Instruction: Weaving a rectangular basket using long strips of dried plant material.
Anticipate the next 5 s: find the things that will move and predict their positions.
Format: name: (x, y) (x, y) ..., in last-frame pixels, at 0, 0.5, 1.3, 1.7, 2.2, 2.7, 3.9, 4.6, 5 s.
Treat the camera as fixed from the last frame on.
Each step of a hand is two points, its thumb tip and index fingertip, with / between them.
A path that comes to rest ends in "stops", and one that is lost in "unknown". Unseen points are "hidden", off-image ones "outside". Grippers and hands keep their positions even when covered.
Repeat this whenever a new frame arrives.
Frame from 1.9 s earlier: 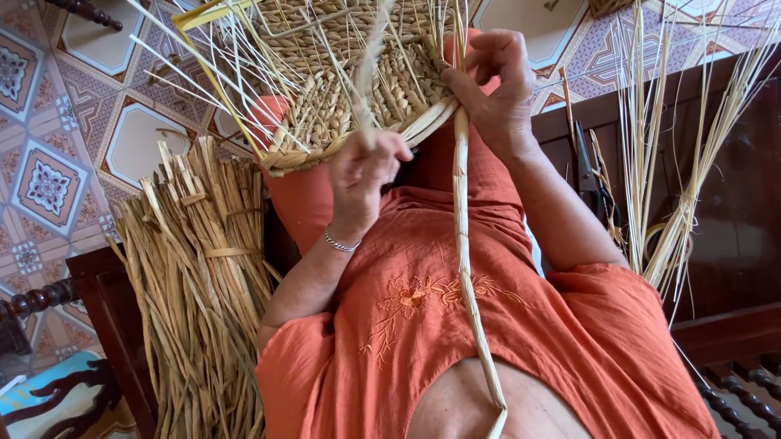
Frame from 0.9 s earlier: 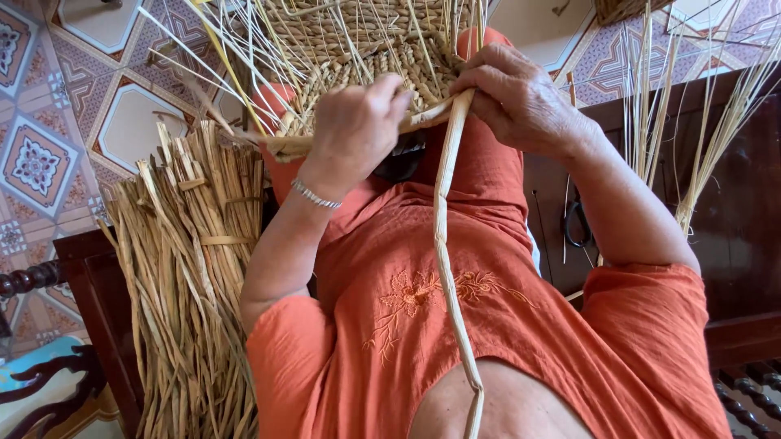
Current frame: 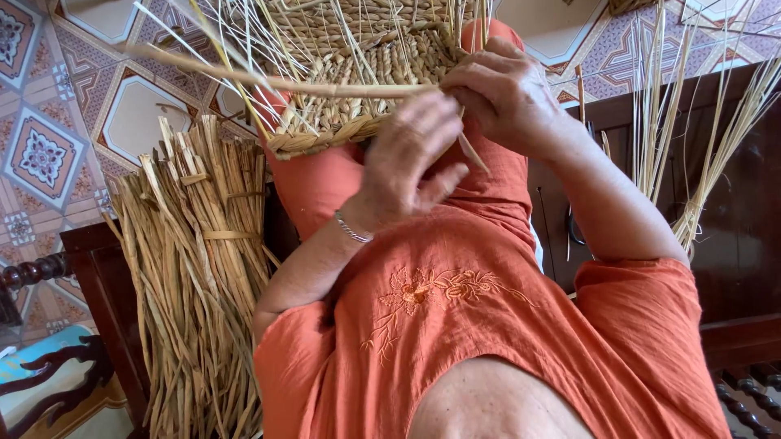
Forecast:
long pale dried plant strip: (305, 89) (280, 104) (387, 158) (342, 169) (252, 131) (341, 50) (389, 202) (244, 92) (356, 57)
tan dried plant strip: (302, 185) (291, 204) (381, 188) (407, 150) (247, 162) (286, 183) (296, 189) (283, 196) (291, 222)
left hand: (458, 158)/(450, 115) (406, 113)/(406, 102) (374, 180)/(353, 183) (386, 180)/(372, 155) (379, 111)/(380, 99) (424, 78)/(409, 44) (378, 140)/(368, 135) (397, 115)/(388, 105) (415, 100)/(401, 98)
right hand: (457, 93)/(455, 85) (453, 88)/(460, 89) (455, 71)/(465, 75) (454, 56)/(455, 43) (437, 112)/(432, 85) (446, 94)/(443, 83) (429, 79)/(435, 82) (424, 109)/(419, 93) (440, 102)/(436, 91)

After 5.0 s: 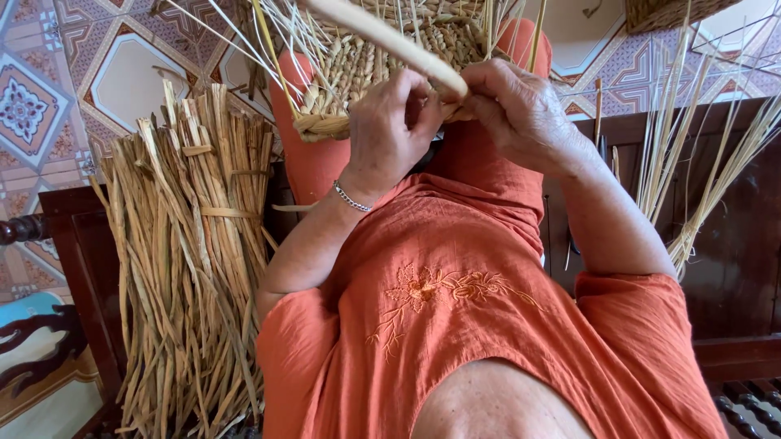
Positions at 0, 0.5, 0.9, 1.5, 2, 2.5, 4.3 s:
rectangular woven basket: (393, 55) (395, 54) (394, 57) (401, 57) (414, 55) (412, 56) (368, 74)
long pale dried plant strip: (384, 39) (383, 225) (395, 203) (344, 186) (423, 29) (409, 45) (365, 155)
tan dried plant strip: (299, 207) (334, 98) (291, 149) (279, 171) hidden hidden (222, 171)
left hand: (438, 92)/(424, 88) (431, 126)/(436, 109) (364, 124)/(365, 120) (394, 135)/(387, 121) (408, 79)/(403, 32) (405, 71)/(401, 61) (248, 140)/(284, 147)
right hand: (467, 96)/(464, 84) (442, 90)/(441, 84) (437, 88)/(453, 91) (426, 97)/(420, 77) (424, 76)/(432, 68) (418, 88)/(425, 63) outside

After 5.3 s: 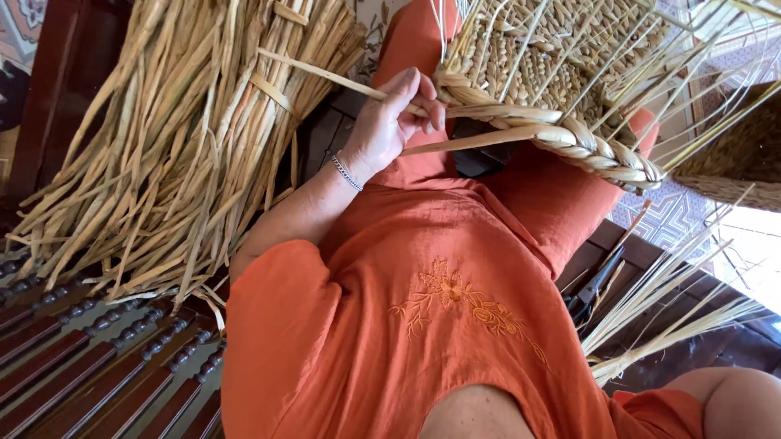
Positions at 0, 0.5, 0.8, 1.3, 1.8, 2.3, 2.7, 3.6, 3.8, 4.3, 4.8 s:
rectangular woven basket: (555, 73) (555, 73) (555, 73) (570, 76) (566, 74) (580, 88) (582, 86) (598, 84) (595, 83) (588, 88) (587, 89)
long pale dried plant strip: (470, 141) (470, 141) (470, 141) (451, 146) (464, 150) (492, 141) hidden hidden hidden hidden hidden
tan dried plant strip: (378, 94) (385, 91) (384, 83) (407, 104) (415, 129) (368, 66) hidden hidden hidden hidden hidden
dried plant strip with thin bent tip: hidden hidden hidden hidden (248, 10) (493, 99) (441, 89) (436, 87) (421, 93) (418, 108) (398, 126)
left hand: (408, 69)/(426, 92) (405, 66)/(425, 89) (406, 58)/(427, 82) (391, 86)/(399, 65) outside/(250, 1) (502, 107)/(512, 87) (523, 146)/(542, 127) (550, 120)/(565, 100) (578, 104)/(587, 74) (540, 158)/(555, 138) (489, 149)/(487, 121)
right hand: (763, 375)/(767, 366) (727, 306)/(733, 298) (669, 227)/(685, 210) (594, 139)/(605, 122) (604, 147)/(613, 144) (635, 130)/(630, 115) (587, 131)/(594, 127) (594, 136)/(597, 126) (596, 134)/(599, 127) (572, 122)/(568, 125) (577, 99)/(601, 89)

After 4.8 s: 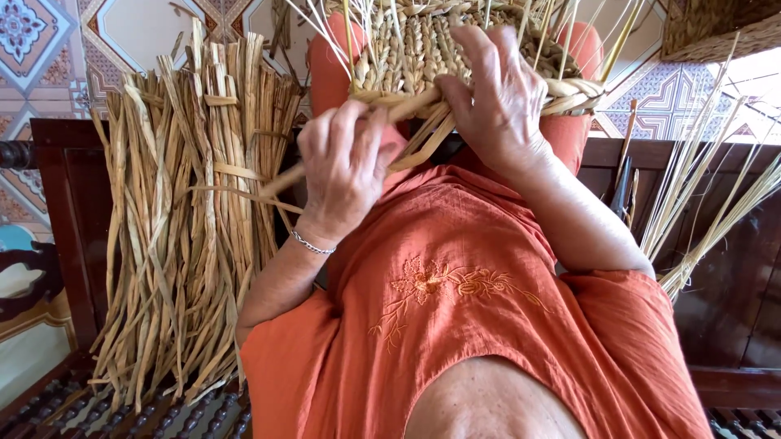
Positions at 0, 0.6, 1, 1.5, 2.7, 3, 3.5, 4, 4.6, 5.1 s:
rectangular woven basket: (461, 46) (465, 48) (465, 45) (470, 49) (471, 51) (480, 54) (488, 51) (483, 54) (486, 55) (492, 48)
dried plant strip with thin bent tip: (305, 168) (264, 72) (236, 63) (392, 178) (241, 120) (356, 46) (370, 49) (382, 199) (380, 197) (331, 67)
left hand: (398, 146)/(382, 123) (380, 85)/(375, 80) (408, 72)/(403, 54) (405, 125)/(385, 85) (369, 90)/(371, 76) (391, 103)/(385, 91) (377, 108)/(385, 115) (393, 110)/(362, 60) (390, 137)/(357, 109) (303, 87)/(305, 80)
right hand: (444, 65)/(454, 48) (438, 96)/(435, 92) (449, 91)/(450, 84) (432, 93)/(431, 97) (407, 115)/(406, 98) (425, 96)/(437, 92) (428, 83)/(436, 82) (402, 115)/(408, 101) (410, 70)/(422, 52) (382, 101)/(387, 88)

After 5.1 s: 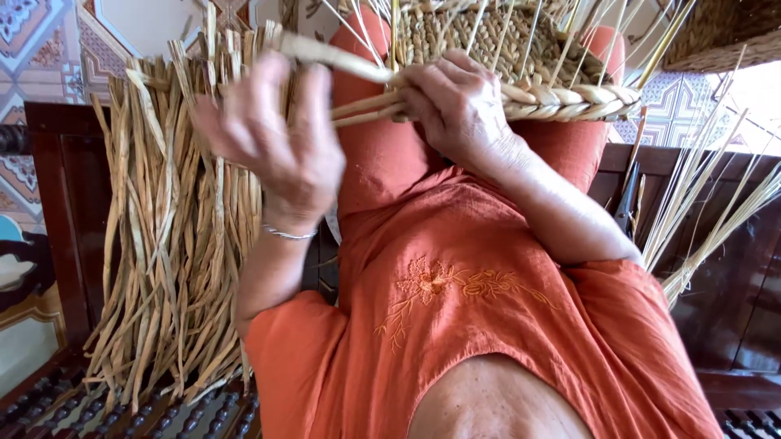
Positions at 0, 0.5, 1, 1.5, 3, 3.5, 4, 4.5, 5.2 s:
rectangular woven basket: (512, 49) (509, 55) (502, 60) (500, 65) outside outside outside outside outside
dried plant strip with thin bent tip: (348, 61) (349, 83) (349, 100) (298, 98) hidden (467, 114) (482, 129) (480, 116) (507, 146)
left hand: (321, 80)/(325, 72) (389, 46)/(395, 12) (330, 65)/(343, 67) (344, 128)/(363, 135) outside (347, 21)/outside (354, 33)/(312, 12) (394, 54)/(392, 40) (564, 77)/(566, 66)
right hand: (398, 98)/(404, 85) (399, 81)/(407, 78) (391, 79)/(404, 77) (406, 91)/(402, 58) unknown

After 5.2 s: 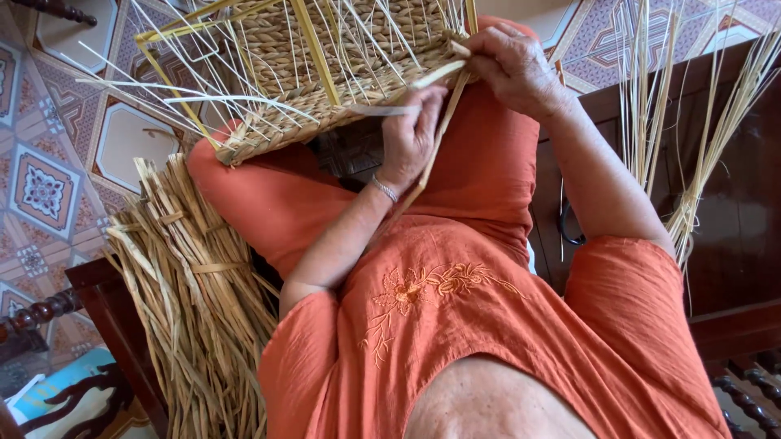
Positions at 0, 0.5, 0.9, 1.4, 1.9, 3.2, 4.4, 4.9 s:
rectangular woven basket: (330, 67) (330, 73) (332, 73) (331, 81) (356, 84) (335, 86) (328, 69) (331, 65)
dried plant strip with thin bent tip: (425, 177) (420, 184) (422, 181) (422, 183) (433, 194) (420, 182) (335, 149) (351, 162)
long brownish dried plant strip: hidden hidden hidden hidden hidden (291, 181) (281, 149) hidden
left hand: (444, 100)/(442, 91) (412, 99)/(410, 79) (421, 80)/(414, 77) (417, 90)/(419, 80) (289, 165)/(282, 156) (403, 119)/(393, 100) (422, 58)/(420, 52) (438, 80)/(441, 81)
right hand: (469, 60)/(467, 52) (456, 75)/(449, 65) (465, 53)/(474, 54) (467, 56)/(467, 54) (480, 75)/(476, 72) (476, 74)/(479, 75) (453, 67)/(444, 52) (453, 58)/(449, 53)

